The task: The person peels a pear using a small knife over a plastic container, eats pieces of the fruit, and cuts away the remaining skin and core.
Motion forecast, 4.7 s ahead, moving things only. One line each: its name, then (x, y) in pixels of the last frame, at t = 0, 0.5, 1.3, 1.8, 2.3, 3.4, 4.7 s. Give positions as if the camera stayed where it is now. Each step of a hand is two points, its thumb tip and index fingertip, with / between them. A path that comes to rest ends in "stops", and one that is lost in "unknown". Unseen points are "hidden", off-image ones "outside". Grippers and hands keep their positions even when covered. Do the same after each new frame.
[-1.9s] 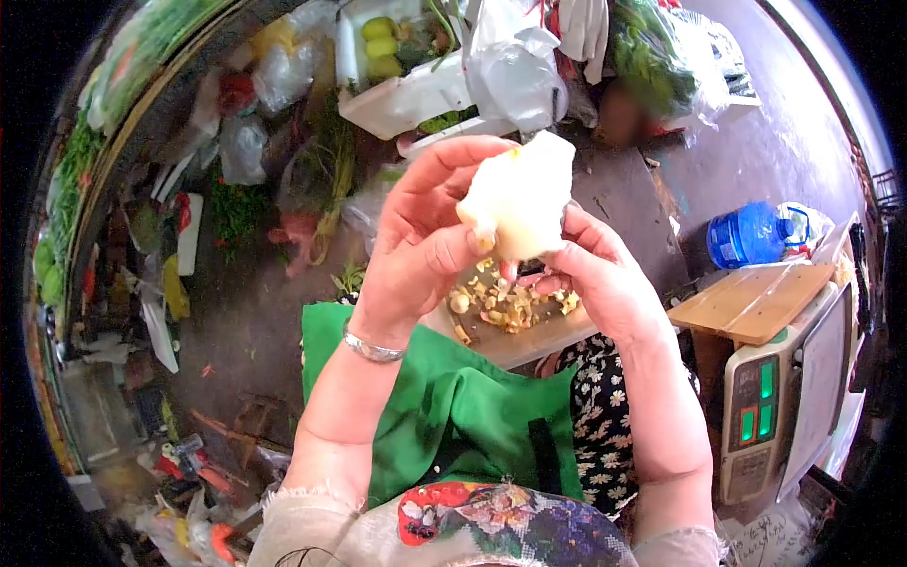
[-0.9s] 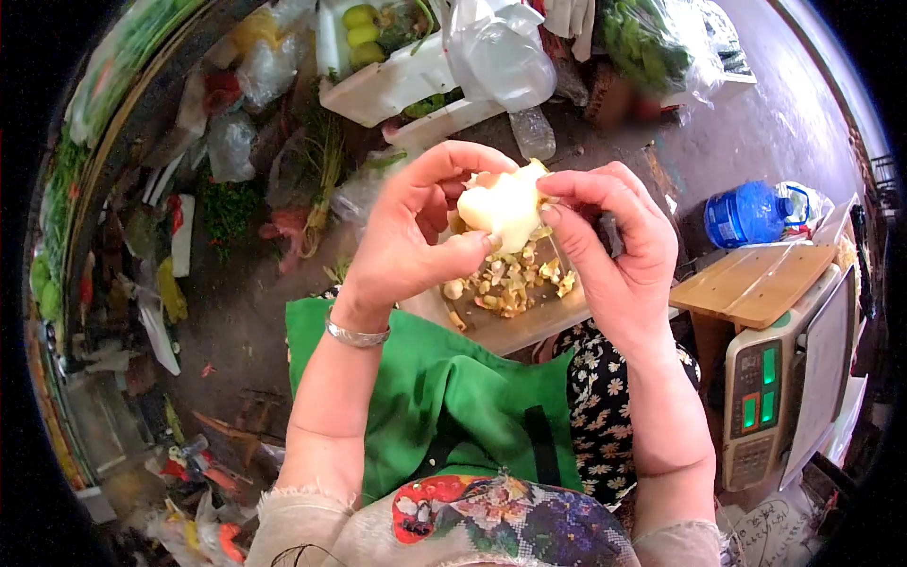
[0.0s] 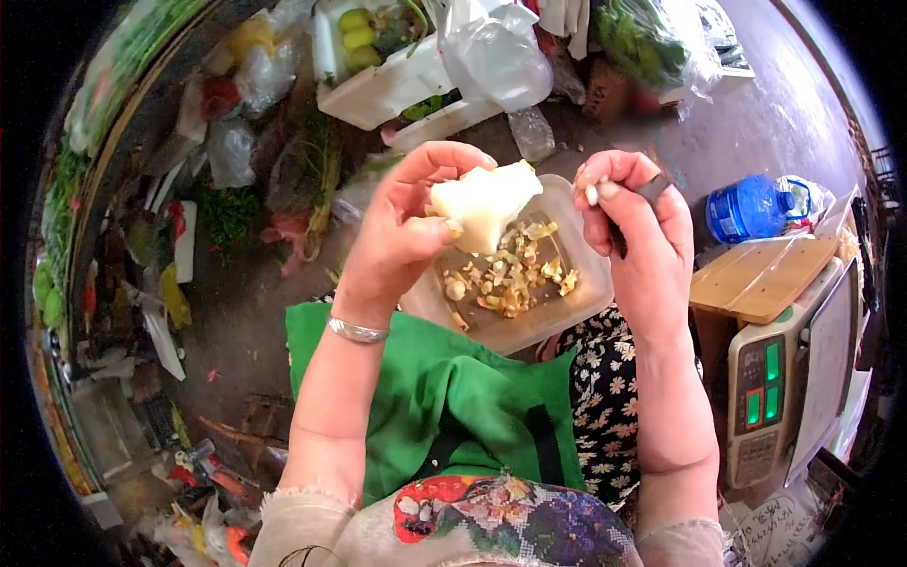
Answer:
peeled pear: (483, 201) (484, 217) (470, 314) (457, 355) (441, 402) (506, 206) (530, 211)
small knife: (635, 210) (606, 209) (627, 265) hidden hidden (620, 223) (619, 217)
left hand: (466, 225)/(486, 162) (430, 223)/(483, 164) (389, 369)/(476, 257) (352, 559)/(468, 558) (349, 448)/(501, 336) (434, 172)/(512, 164) (456, 197)/(517, 167)
right hand: (600, 182)/(585, 180) (562, 198)/(563, 173) (608, 258)/(581, 247) (630, 565)/(613, 553) (646, 436)/(651, 418) (610, 179)/(588, 186) (607, 174)/(594, 174)

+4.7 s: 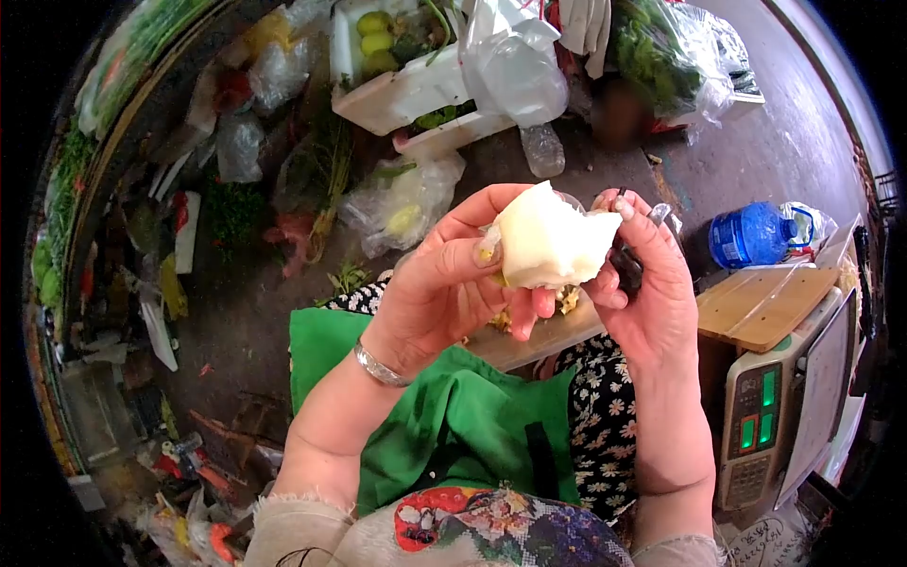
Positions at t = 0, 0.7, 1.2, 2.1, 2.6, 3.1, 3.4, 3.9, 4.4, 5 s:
peeled pear: (553, 238) (543, 245) (528, 240) (510, 263) (502, 308) (494, 443) (473, 493) (482, 465) (559, 307) (573, 331)
small knife: (638, 248) (638, 255) (636, 258) (642, 252) (652, 272) (653, 387) (661, 354) (669, 306) (673, 269) (655, 245)
left hand: (485, 222)/(541, 191) (475, 246)/(540, 196) (447, 221)/(537, 195) (421, 233)/(521, 202) (376, 294)/(536, 256) (361, 432)/(563, 382) (367, 483)/(547, 507) (360, 519)/(575, 498) (455, 326)/(567, 239) (505, 351)/(564, 258)
right hand: (629, 205)/(616, 204) (627, 213)/(609, 209) (622, 220)/(601, 218) (617, 247)/(601, 241) (628, 310)/(609, 289) (660, 436)/(650, 442) (664, 526)/(638, 524) (699, 477)/(680, 459) (662, 242)/(634, 251) (640, 253)/(615, 258)

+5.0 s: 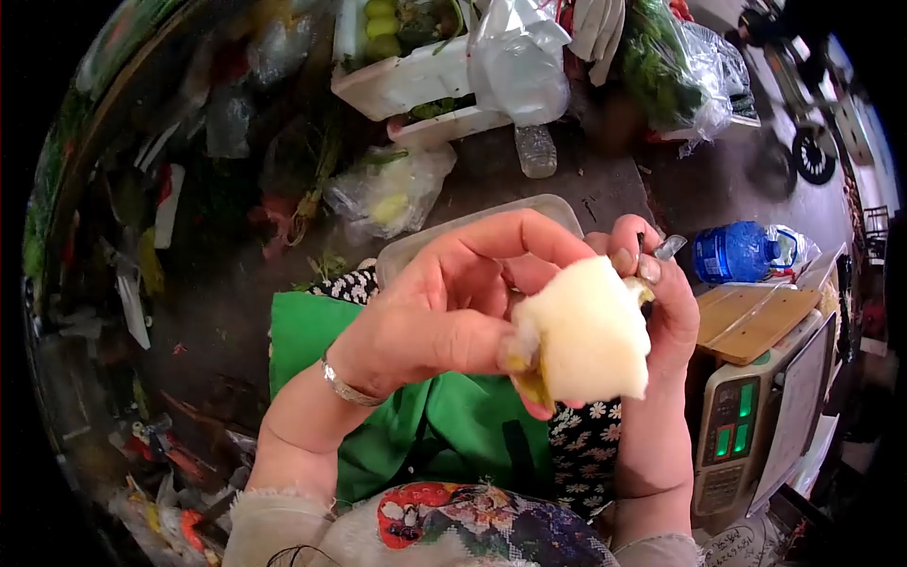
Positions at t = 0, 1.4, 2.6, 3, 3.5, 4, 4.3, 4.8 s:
peeled pear: (584, 332) (634, 505) (583, 262) (584, 258) (584, 245) (575, 239) (576, 240) (573, 249)
left hand: (536, 348)/(578, 259) outside (517, 272)/(562, 206) (485, 250)/(498, 256) (521, 255)/(529, 226) (526, 250)/(527, 224) (518, 246)/(530, 223) (518, 249)/(528, 229)
right hand: (649, 262)/(623, 263) (665, 463)/(633, 460) (634, 227)/(615, 232) (642, 220)/(625, 221) (651, 218)/(633, 219) stops

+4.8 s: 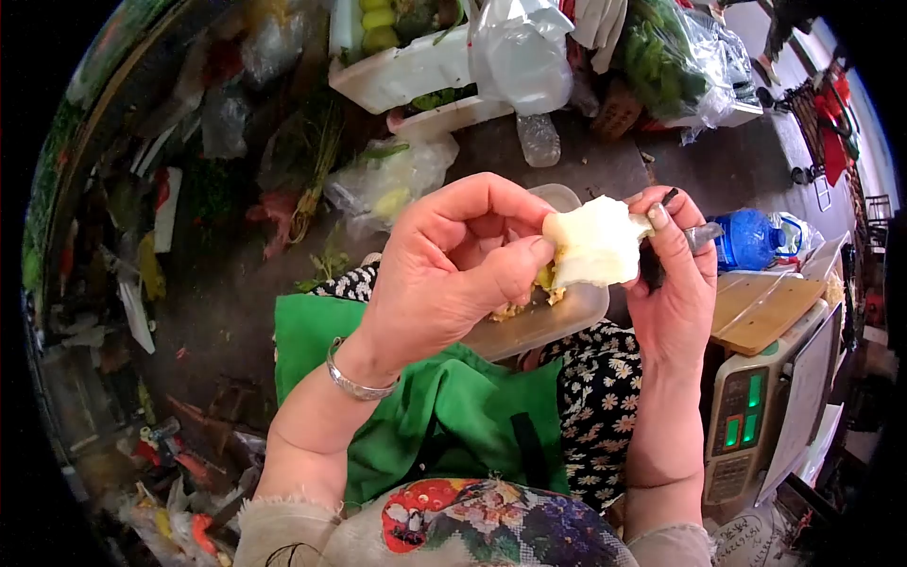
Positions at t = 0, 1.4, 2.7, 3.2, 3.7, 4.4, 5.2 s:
peeled pear: (592, 244) (586, 244) (585, 228) (578, 233) (584, 221) (593, 239) (581, 233)
left hand: (537, 245)/(546, 224) (545, 259)/(551, 230) (540, 240)/(546, 222) (525, 236)/(537, 226) (540, 239)/(551, 207) (546, 259)/(545, 217) (528, 225)/(519, 220)
right hand: (667, 207)/(647, 210) (653, 203)/(632, 206) (650, 200)/(633, 199) (645, 203)/(630, 204) (652, 202)/(635, 201) (661, 201)/(635, 196) (660, 213)/(634, 210)

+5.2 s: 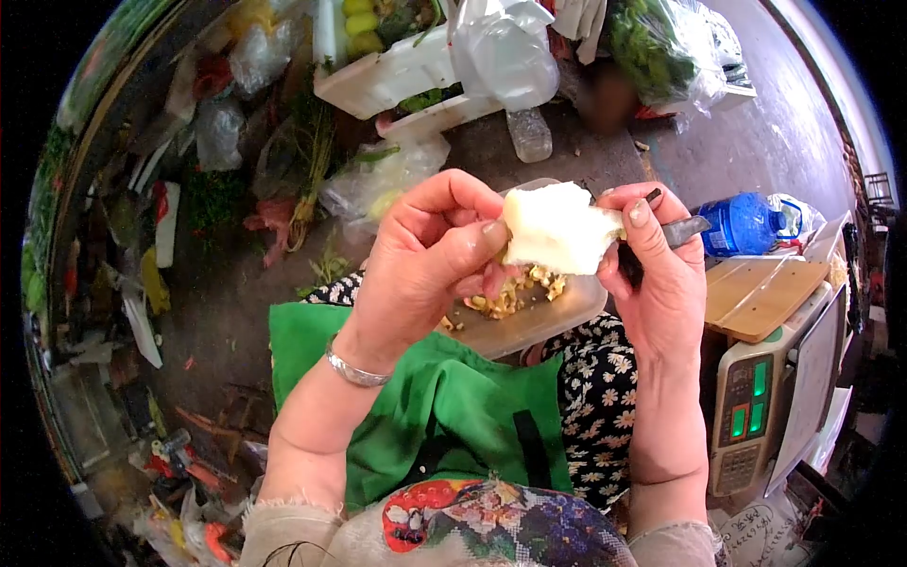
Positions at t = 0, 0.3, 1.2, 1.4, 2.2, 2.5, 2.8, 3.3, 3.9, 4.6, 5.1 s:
peeled pear: (557, 228) (561, 256) (585, 511) (584, 497) (572, 257) (562, 235) stops
small knife: (669, 235) (678, 246) hidden hidden (694, 253) (678, 243) (668, 238) (663, 238) (668, 242) (674, 248) (676, 250)
left hand: (500, 224)/(492, 219) (504, 250)/(497, 232) (464, 539)/(529, 514) (532, 545)/(521, 537) (501, 245)/(517, 220) (497, 228)/(509, 211) (495, 232)/(502, 208) (497, 248)/(502, 217) (503, 246)/(508, 215) stops
right hand: (640, 202)/(613, 200) (651, 222)/(627, 222) (668, 527)/(657, 515) (676, 531)/(668, 507) (676, 224)/(639, 226) (656, 203)/(628, 206) (640, 195)/(608, 192) (630, 195)/(599, 196) (641, 195)/(609, 192) (646, 205)/(615, 197) (647, 209)/(616, 200)

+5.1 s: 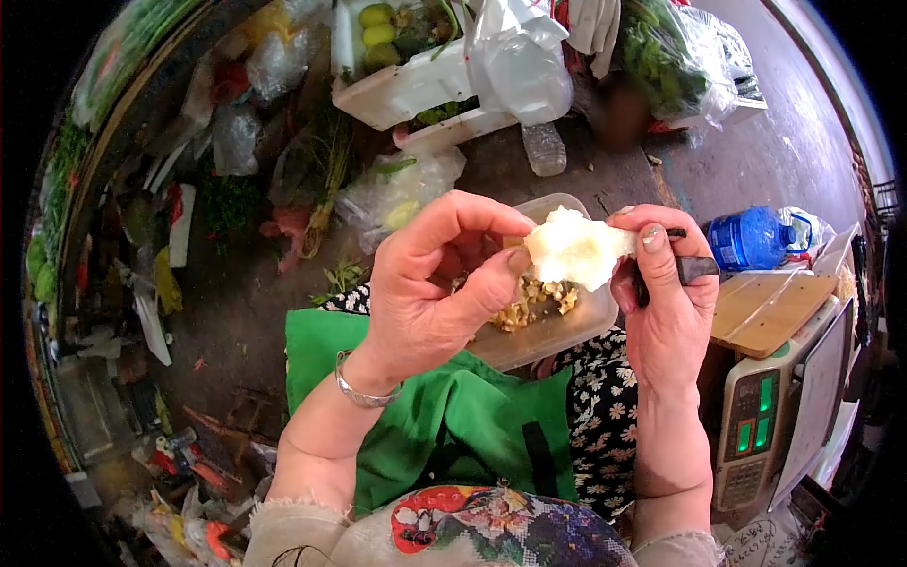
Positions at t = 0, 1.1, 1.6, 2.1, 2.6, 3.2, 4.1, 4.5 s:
peeled pear: (574, 248) (564, 255) (571, 250) (567, 246) (576, 269) (576, 506) (588, 464) (570, 313)
small knife: (683, 269) (673, 269) (666, 255) (662, 255) (678, 275) (684, 423) (655, 377) (707, 318)
left hand: (519, 265)/(522, 229) (503, 254)/(509, 240) (512, 256)/(524, 237) (517, 250)/(515, 235) (517, 283)/(513, 258) outside/(475, 558) (427, 528)/(447, 519) (535, 369)/(500, 274)
right hand: (656, 229)/(627, 220) (646, 225)/(619, 220) (643, 215)/(612, 216) (638, 213)/(609, 217) (655, 236)/(625, 226) (652, 511)/(656, 496) (687, 440)/(674, 427) (691, 323)/(647, 289)

